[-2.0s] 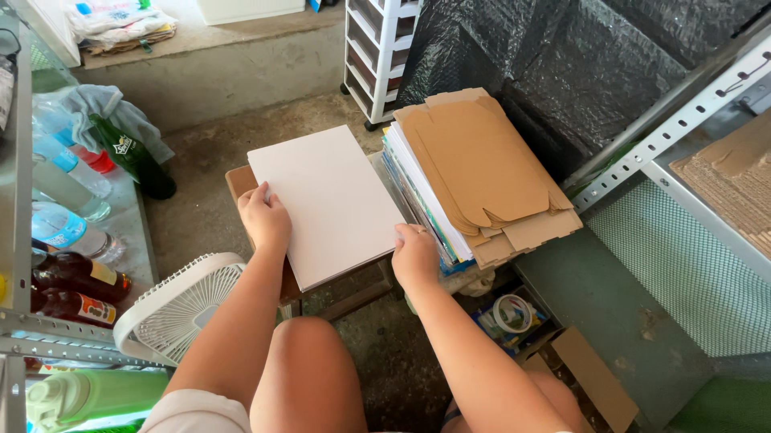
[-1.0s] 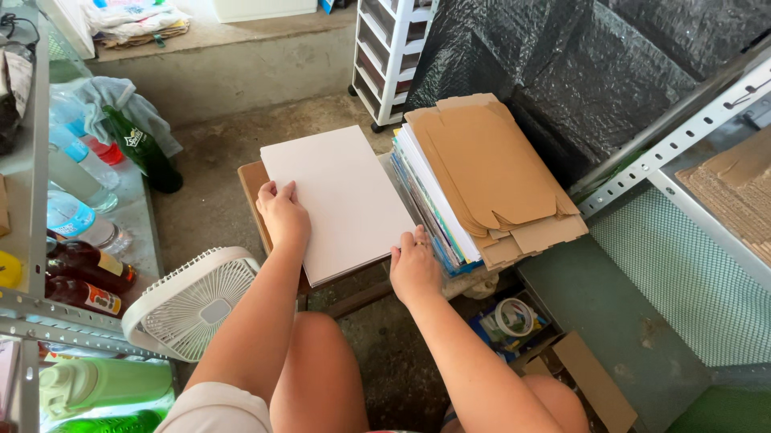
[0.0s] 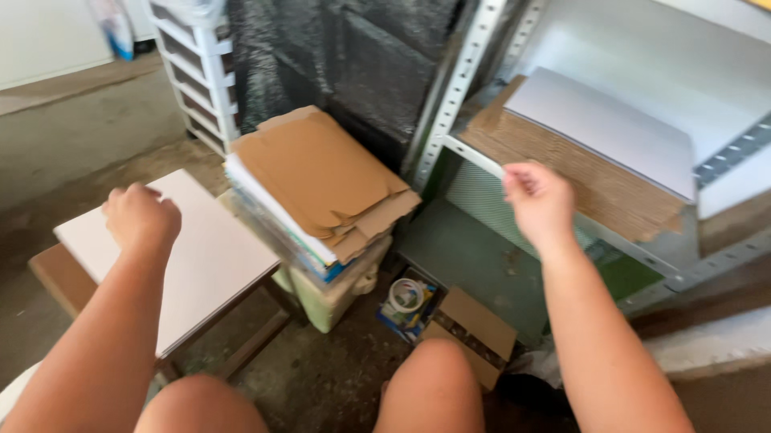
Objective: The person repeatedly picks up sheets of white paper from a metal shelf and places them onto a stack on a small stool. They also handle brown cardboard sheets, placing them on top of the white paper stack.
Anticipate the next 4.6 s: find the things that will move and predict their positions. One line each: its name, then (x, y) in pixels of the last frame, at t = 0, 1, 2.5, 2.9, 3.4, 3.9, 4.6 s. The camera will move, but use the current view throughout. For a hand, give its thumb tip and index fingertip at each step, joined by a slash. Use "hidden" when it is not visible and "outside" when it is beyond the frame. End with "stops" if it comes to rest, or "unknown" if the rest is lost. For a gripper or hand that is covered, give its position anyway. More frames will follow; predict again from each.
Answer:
white paper sheet: (606, 130) (606, 121) (609, 122) (616, 119) (571, 147) (550, 168) (330, 172)
left hand: (160, 204)/(161, 199) (526, 118)/(493, 113) (522, 84)/(511, 81) (523, 99)/(520, 100) (463, 127)/(454, 113) (455, 143)/(434, 117) (253, 150)/(240, 117)
right hand: (507, 177)/(505, 170) (677, 149)/(696, 168) (692, 150)/(681, 173) (704, 146)/(699, 166) (648, 168)/(674, 156) (655, 172)/(667, 157) (440, 214)/(433, 178)

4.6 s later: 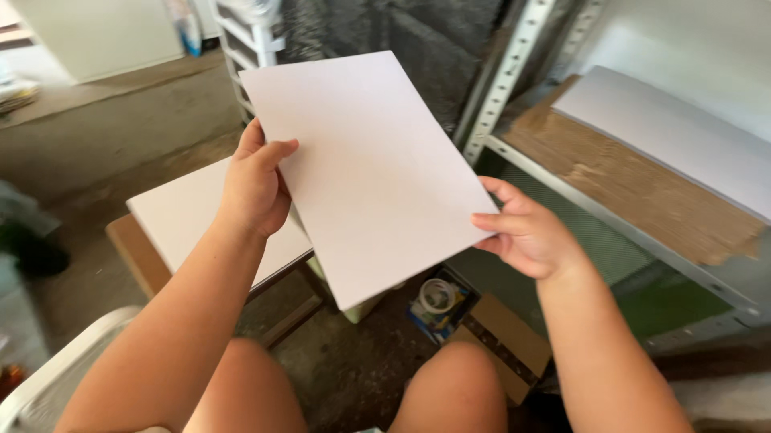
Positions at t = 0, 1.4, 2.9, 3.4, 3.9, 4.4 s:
white paper sheet: (361, 168) (216, 227) (213, 232) (215, 231) (224, 234) (224, 230)
left hand: (293, 142)/(285, 111) (182, 228)/(140, 213) (193, 231)/(170, 220) (192, 232)/(186, 219) (193, 235)/(187, 223) (185, 237)/(183, 228)
right hand: (474, 218)/(470, 181) (310, 241)/(313, 224) (305, 251)/(296, 241) (308, 255)/(302, 254) (312, 264)/(305, 258) (402, 222)/(398, 214)

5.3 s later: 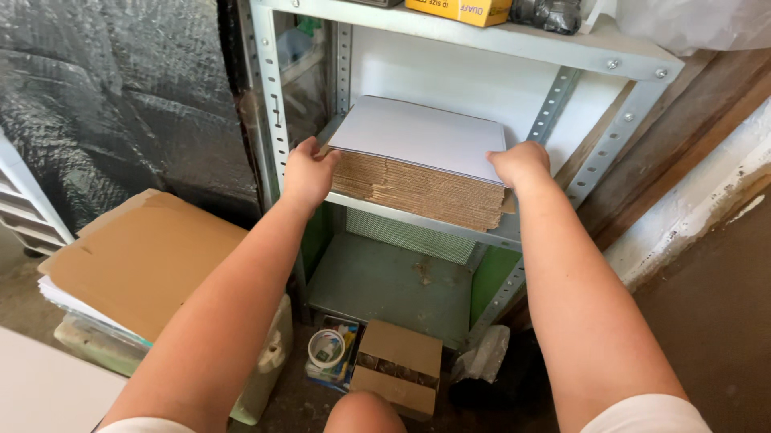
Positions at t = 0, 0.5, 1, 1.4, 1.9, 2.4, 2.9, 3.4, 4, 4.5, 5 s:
white paper sheet: (422, 137) (422, 141) (426, 138) (426, 135) (400, 173) (396, 181) (361, 207) (148, 271) outside outside outside
left hand: (339, 154)/(317, 144) (353, 161)/(343, 147) (349, 152)/(335, 140) (337, 142)/(328, 132) (307, 156)/(284, 160) (310, 178)/(280, 170) (254, 196)/(238, 172) outside outside outside outside
right hand: (491, 156)/(515, 157) (495, 144)/(509, 163) (507, 142)/(512, 157) (512, 147)/(520, 144) (484, 209)/(511, 164) (490, 168)/(519, 152) (482, 192)/(478, 178) (307, 253)/(299, 227) (122, 344)/(126, 313) (133, 367)/(135, 342) (136, 375)/(138, 351)

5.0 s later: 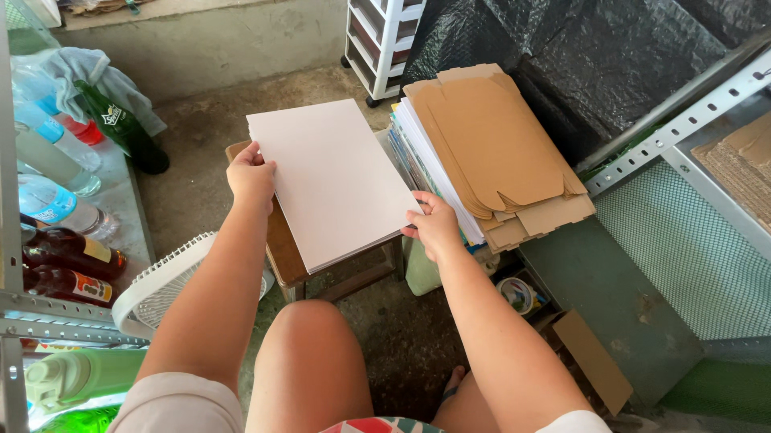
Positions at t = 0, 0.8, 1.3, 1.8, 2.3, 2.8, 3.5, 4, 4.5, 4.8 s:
white paper sheet: (334, 180) (332, 183) (329, 184) (330, 189) (337, 193) (484, 222) stops
left hand: (275, 165)/(257, 146) (276, 169)/(260, 155) (273, 177)/(263, 165) (275, 179)/(272, 171) (269, 186)/(280, 177) (597, 110)/(611, 102) outside/(746, 129) (759, 141)/(743, 141) outside outside/(748, 122)
right hand: (411, 212)/(417, 195) (405, 218)/(415, 201) (404, 221)/(409, 209) (411, 237)/(408, 218) (423, 247)/(414, 235) outside outside outside outside outside

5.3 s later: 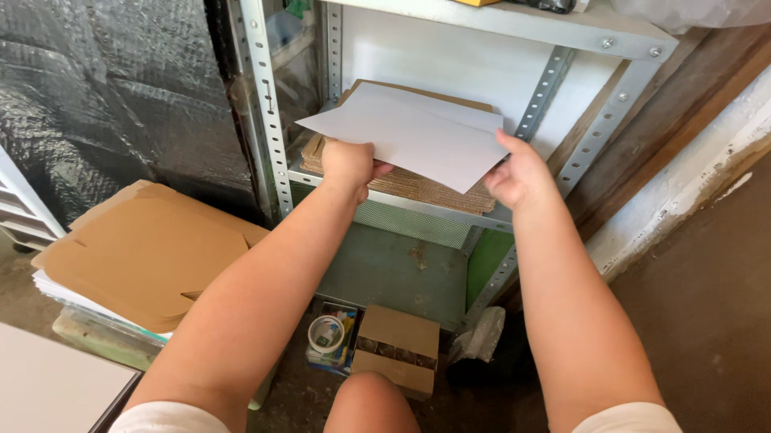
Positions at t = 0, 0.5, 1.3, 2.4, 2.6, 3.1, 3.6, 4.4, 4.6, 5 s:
white paper sheet: (410, 138) (401, 151) (371, 212) (3, 390) (21, 388) (32, 394) (40, 396) (17, 404) stops
left hand: (368, 146)/(360, 152) (347, 140)/(317, 141) (280, 186)/(259, 167) outside outside outside outside outside outside outside
right hand: (497, 131)/(490, 142) (484, 151)/(487, 144) (474, 225)/(468, 201) (126, 332)/(115, 311) (131, 338)/(121, 321) (136, 345)/(127, 328) (139, 347)/(133, 332) (131, 368)/(119, 362) (138, 376)/(125, 369) (145, 384)/(119, 377)

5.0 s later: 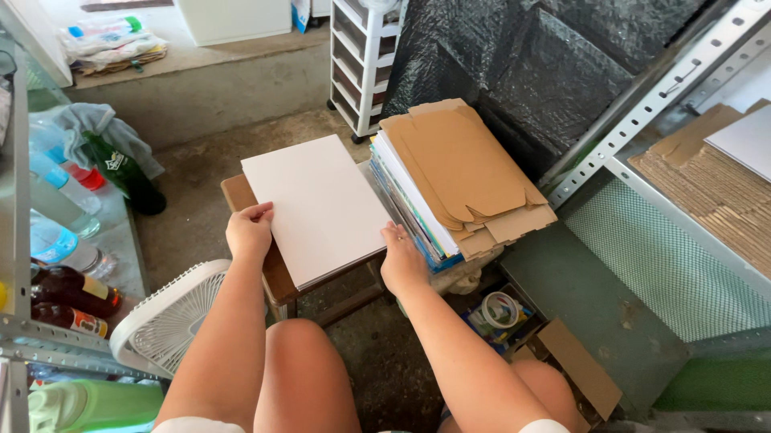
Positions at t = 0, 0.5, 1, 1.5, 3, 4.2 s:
white paper sheet: (747, 140) (747, 140) (747, 140) (747, 140) outside outside
left hand: (273, 215)/(270, 206) (273, 218)/(270, 210) (264, 192)/(263, 176) (639, 143)/(630, 142) (703, 137)/(699, 127) (707, 171)/(654, 143)
right hand: (397, 252)/(383, 235) (396, 256)/(383, 235) (588, 192)/(583, 187) outside outside outside

